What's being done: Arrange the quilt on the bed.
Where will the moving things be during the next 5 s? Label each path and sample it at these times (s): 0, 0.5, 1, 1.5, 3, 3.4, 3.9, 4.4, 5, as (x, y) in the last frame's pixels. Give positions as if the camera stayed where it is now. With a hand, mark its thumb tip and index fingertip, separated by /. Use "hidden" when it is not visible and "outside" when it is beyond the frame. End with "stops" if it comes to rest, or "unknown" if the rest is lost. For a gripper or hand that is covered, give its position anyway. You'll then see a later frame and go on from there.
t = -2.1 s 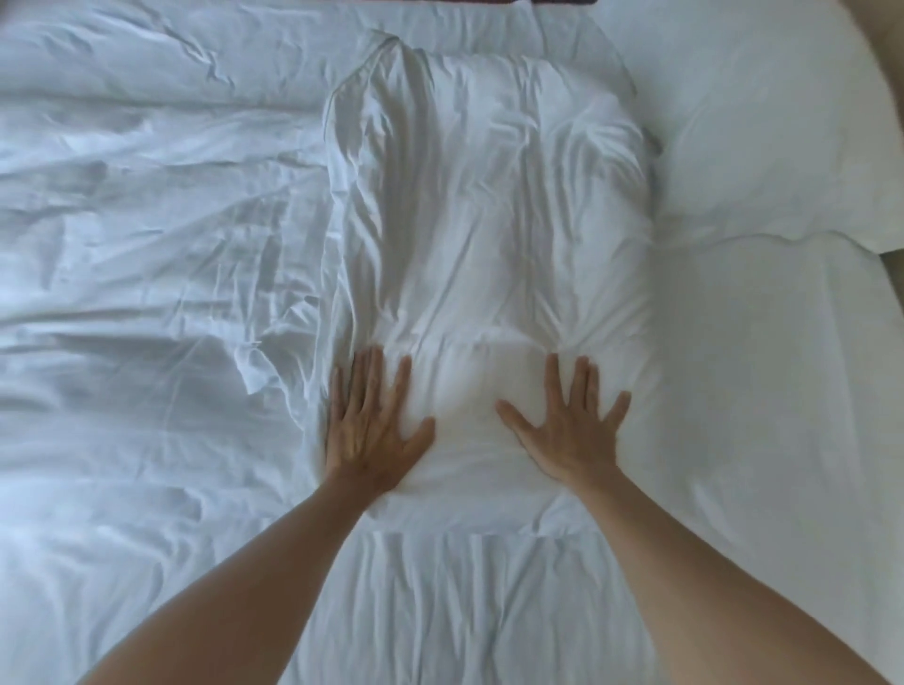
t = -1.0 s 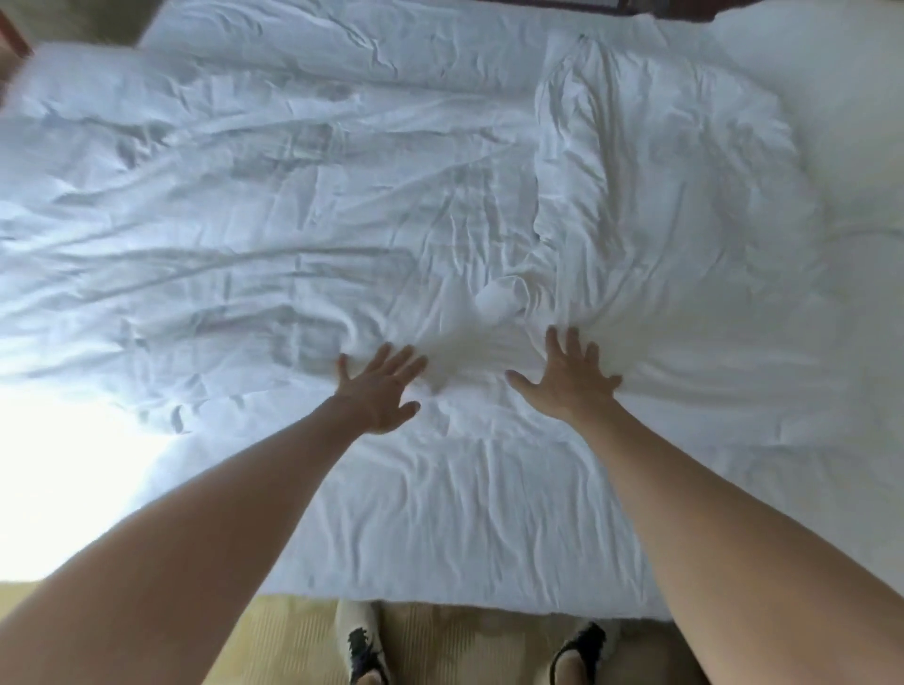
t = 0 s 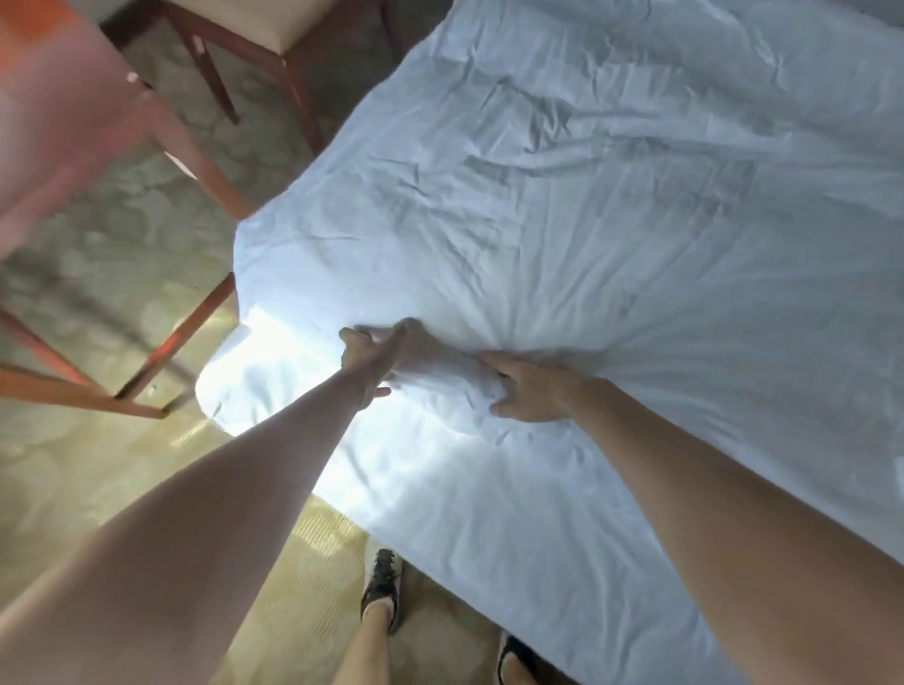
white quilt: (607, 254) (481, 214) (475, 181) (602, 202) outside outside outside (892, 397) (882, 350)
left hand: (411, 319)/(373, 337) (294, 284)/(295, 303) (401, 211)/(384, 214) (509, 334)/(485, 312) (869, 462)/(839, 375) (762, 478)/(796, 374) (718, 489)/(760, 408) (701, 483)/(751, 401) (754, 331)/(852, 264)
right hand: (492, 403)/(484, 346) (388, 334)/(389, 295) (447, 212)/(428, 244) (478, 243)/(533, 210) outside outside (894, 557)/(894, 500) (848, 606)/(880, 488) (865, 395)/outside

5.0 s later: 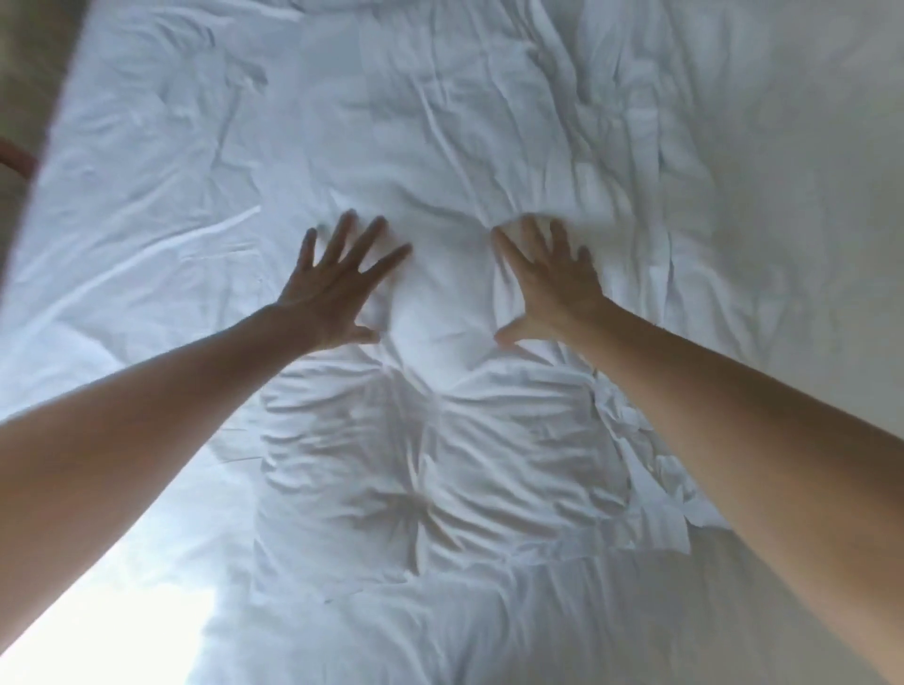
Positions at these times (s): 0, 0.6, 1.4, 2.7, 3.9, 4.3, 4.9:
white quilt: (480, 297) (453, 277) (441, 235) (482, 289) (594, 284) outside outside
left hand: (380, 339)/(405, 239) (399, 333)/(417, 240) (394, 192)/(385, 99) (408, 270)/(390, 235) (359, 432)/(313, 467) outside/(892, 226) outside
right hand: (493, 342)/(496, 228) (484, 334)/(496, 228) (473, 199)/(475, 81) (489, 268)/(499, 239) (483, 508)/(529, 445) outside/(837, 345) outside

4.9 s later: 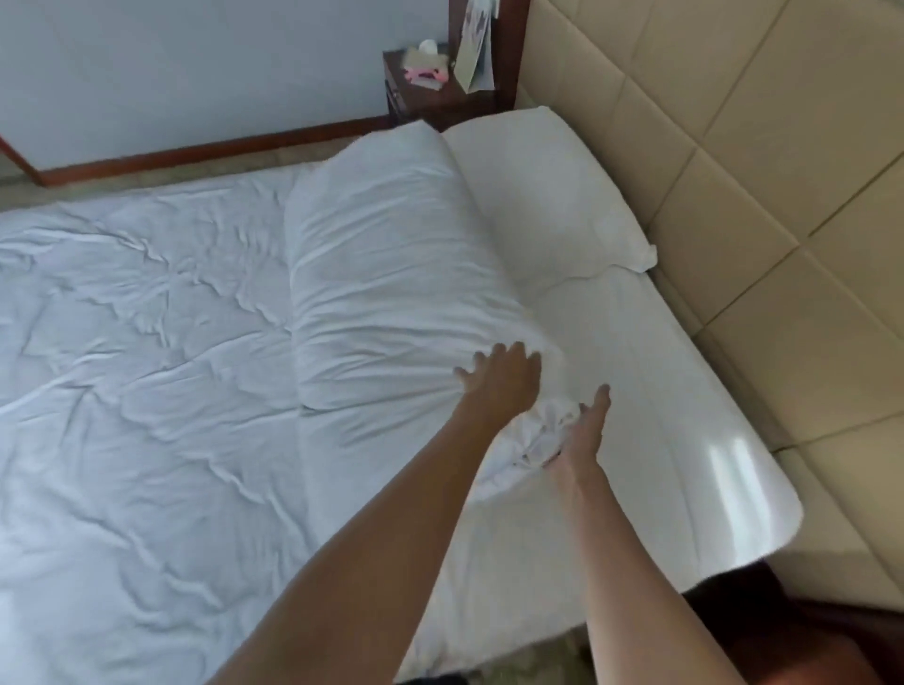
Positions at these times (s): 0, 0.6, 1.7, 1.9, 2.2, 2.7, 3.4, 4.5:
white quilt: (417, 311) (403, 328) (401, 327) (399, 338) (407, 336) (431, 334) (422, 325) (412, 328)
left hand: (535, 360)/(518, 359) (431, 471)/(400, 393) (375, 374)/(354, 361) (361, 358)/(334, 317) (393, 356)/(375, 319) (397, 360)/(387, 299) (393, 360)/(388, 312) (383, 325)/(366, 268)
right hand: (592, 384)/(561, 395) (506, 438)/(523, 389) (468, 335)/(487, 326) (423, 300)/(480, 289) (459, 289)/(481, 294) (504, 279)/(507, 246) (449, 272)/(448, 250) (427, 287)/(451, 254)

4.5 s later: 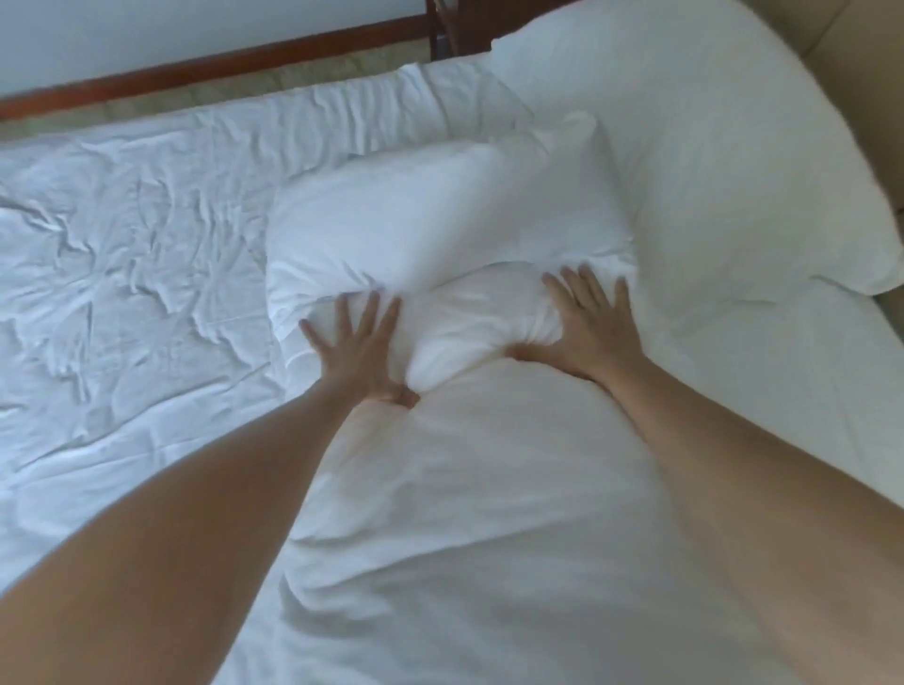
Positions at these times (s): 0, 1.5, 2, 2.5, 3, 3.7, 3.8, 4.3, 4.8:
white quilt: (473, 410) (483, 559) (563, 658) (608, 622) (706, 478) (765, 439) stops
left hand: (420, 402)/(392, 293) outside unknown
right hand: (507, 346)/(548, 271) outside unknown

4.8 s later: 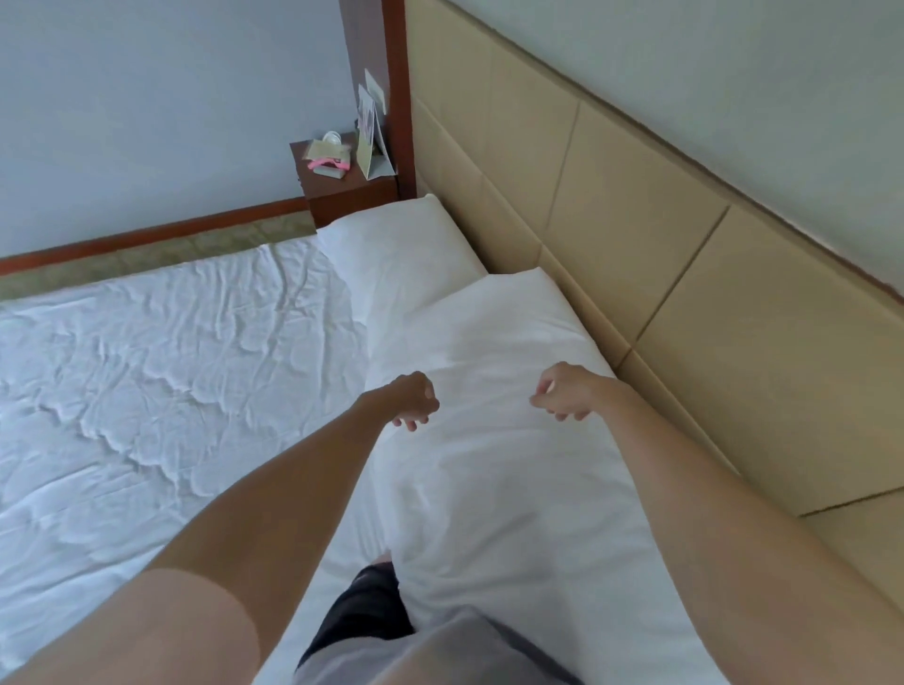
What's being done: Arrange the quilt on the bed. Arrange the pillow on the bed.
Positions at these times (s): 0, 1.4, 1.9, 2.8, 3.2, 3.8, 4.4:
white pillow: (400, 257) (385, 249) (351, 227) (289, 551) (270, 536) (274, 383) (571, 523)
left hand: (429, 403)/(431, 406) (375, 295)/(373, 294) (345, 256)/(357, 247) (213, 584)/(292, 553) (200, 582)/(277, 620) (191, 357)/(236, 354) (514, 402)/(522, 426)
right hand: (528, 399)/(539, 398) (454, 311)/(461, 311) (393, 251)/(408, 287) (328, 465)/(334, 438) (330, 450)/(334, 425) (275, 319)/(255, 307) (728, 672)/(730, 681)

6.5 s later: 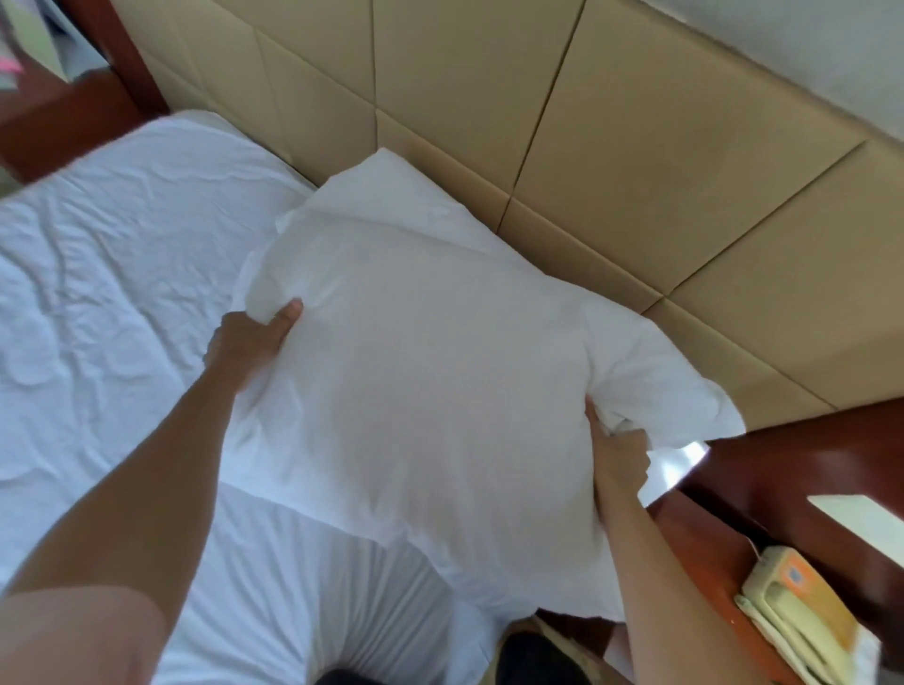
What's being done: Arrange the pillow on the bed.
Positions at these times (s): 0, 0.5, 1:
white pillow: (438, 388) (488, 336) (502, 351)
left hand: (299, 297)/(251, 329) (377, 207)/(331, 168) (451, 340)/(449, 271)
right hand: (590, 393)/(620, 424) (670, 413)/(687, 461) (519, 433)/(589, 351)

